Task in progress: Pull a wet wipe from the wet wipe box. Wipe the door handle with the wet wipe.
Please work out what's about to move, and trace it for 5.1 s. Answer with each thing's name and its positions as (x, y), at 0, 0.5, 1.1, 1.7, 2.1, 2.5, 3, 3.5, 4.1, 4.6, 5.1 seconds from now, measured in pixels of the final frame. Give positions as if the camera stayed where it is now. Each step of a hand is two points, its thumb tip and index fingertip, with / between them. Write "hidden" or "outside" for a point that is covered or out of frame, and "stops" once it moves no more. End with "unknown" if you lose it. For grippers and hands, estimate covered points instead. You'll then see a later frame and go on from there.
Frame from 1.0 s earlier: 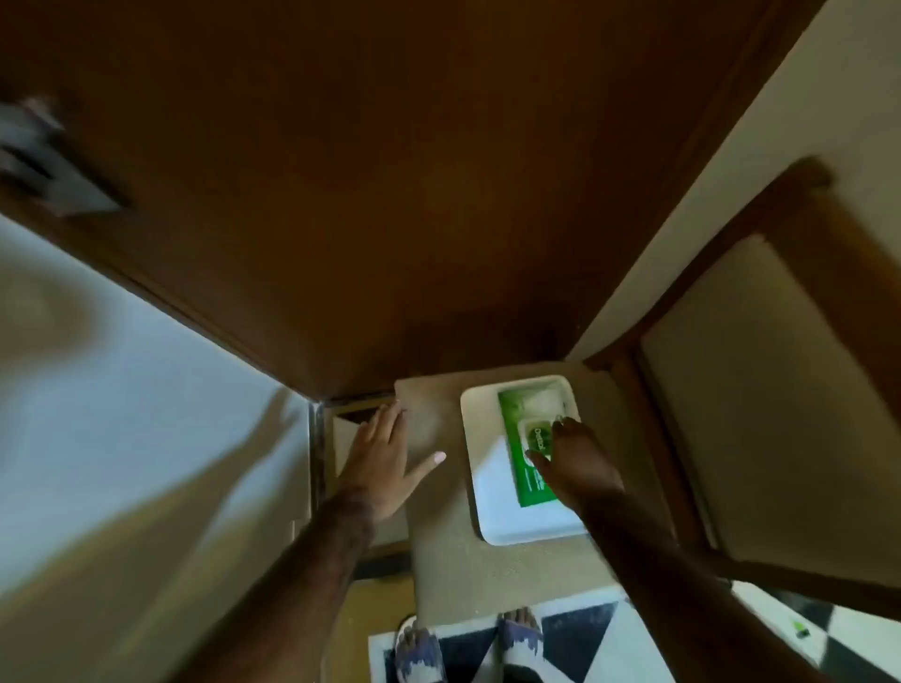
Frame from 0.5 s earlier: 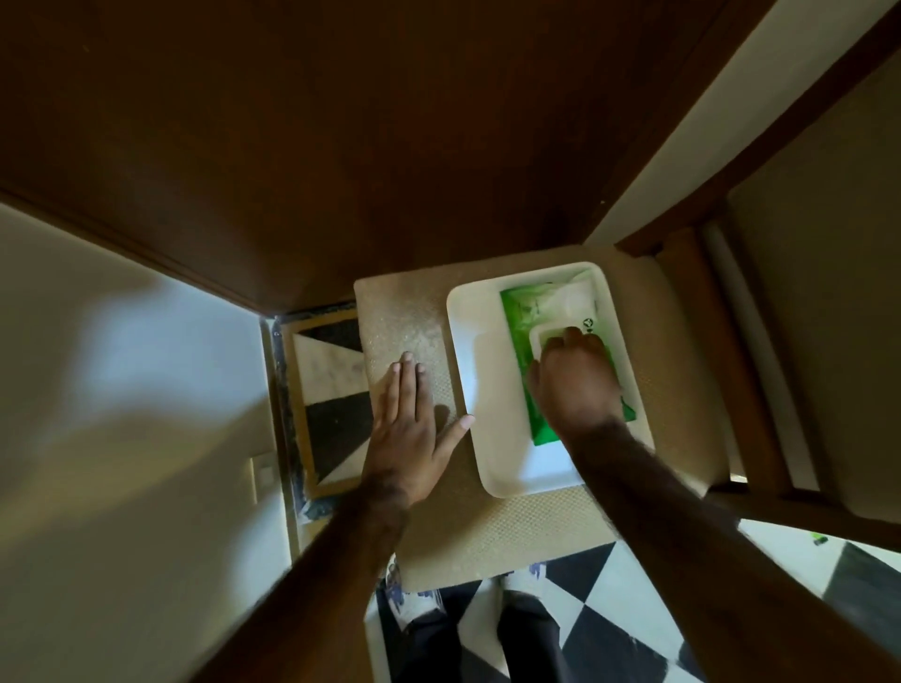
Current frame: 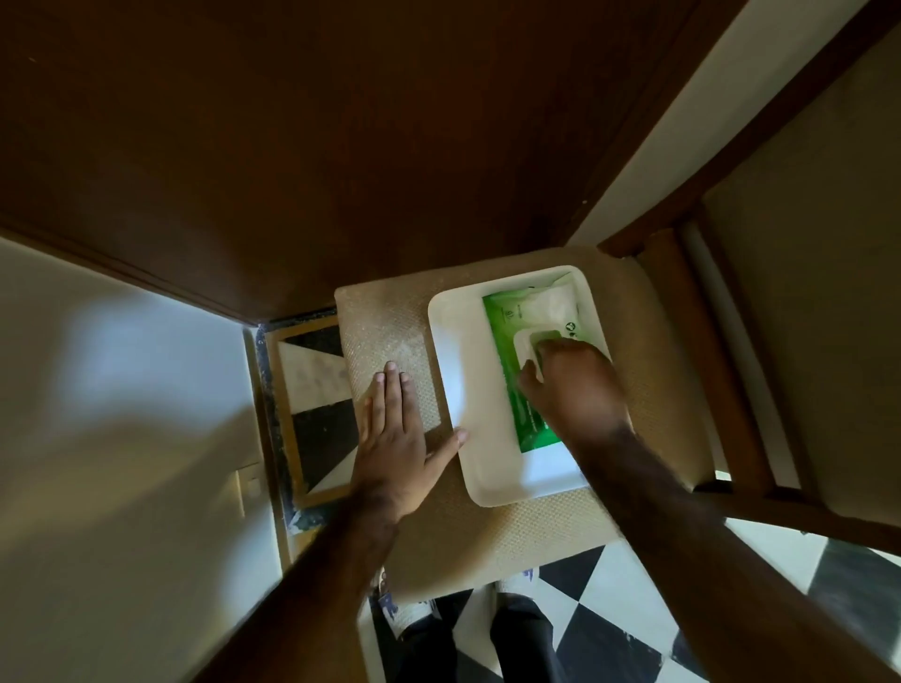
white wet wipe: hidden hidden (483, 334) (427, 379) (67, 419) hidden hidden hidden hidden hidden hidden
left hand: (462, 426)/(401, 371) (554, 357)/(544, 336) (475, 332)/(466, 327) (414, 377)/(424, 363) outside/(48, 377) unknown
right hand: (531, 358)/(544, 363) (607, 341)/(590, 347) (538, 386)/(541, 361) (438, 366)/(435, 366) (149, 325)/(95, 373) unknown

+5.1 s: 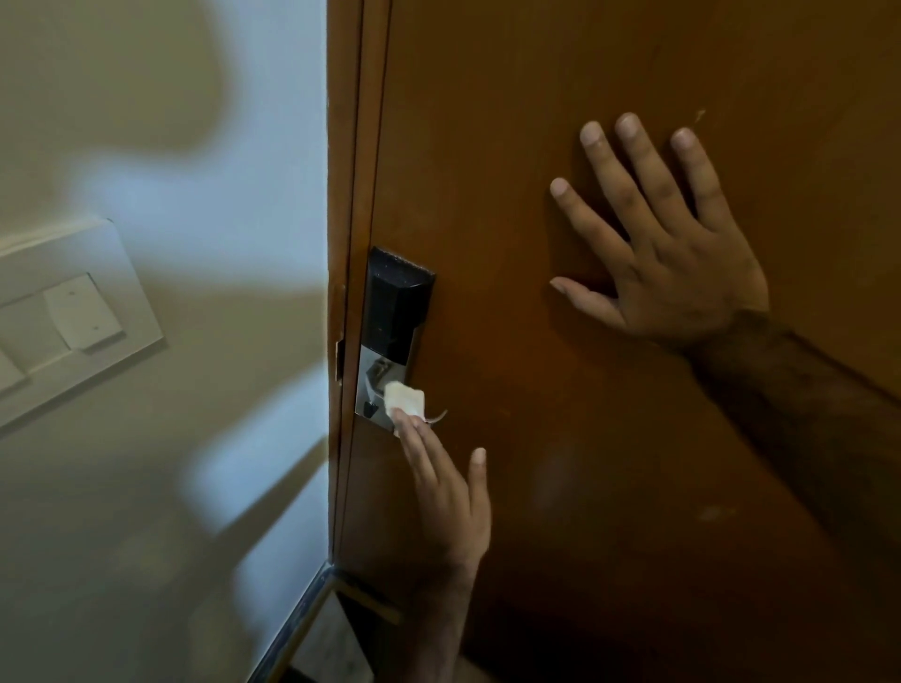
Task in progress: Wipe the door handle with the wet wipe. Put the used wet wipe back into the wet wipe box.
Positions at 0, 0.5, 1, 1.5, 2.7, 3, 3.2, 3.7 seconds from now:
white wet wipe: (404, 401) (414, 395) (384, 381) (411, 418) (473, 477) (477, 576) (478, 646) outside
left hand: (473, 445)/(413, 412) (462, 452)/(413, 409) (438, 418)/(375, 384) (468, 436)/(422, 416) (461, 490)/(463, 467) (444, 549)/(472, 553) (449, 617)/(475, 619) outside
right hand: (563, 271)/(574, 159) (562, 271)/(576, 159) (562, 271)/(572, 159) (564, 269)/(579, 158) (486, 482)/(488, 464) (506, 564)/(503, 563) (512, 624)/(503, 599) outside

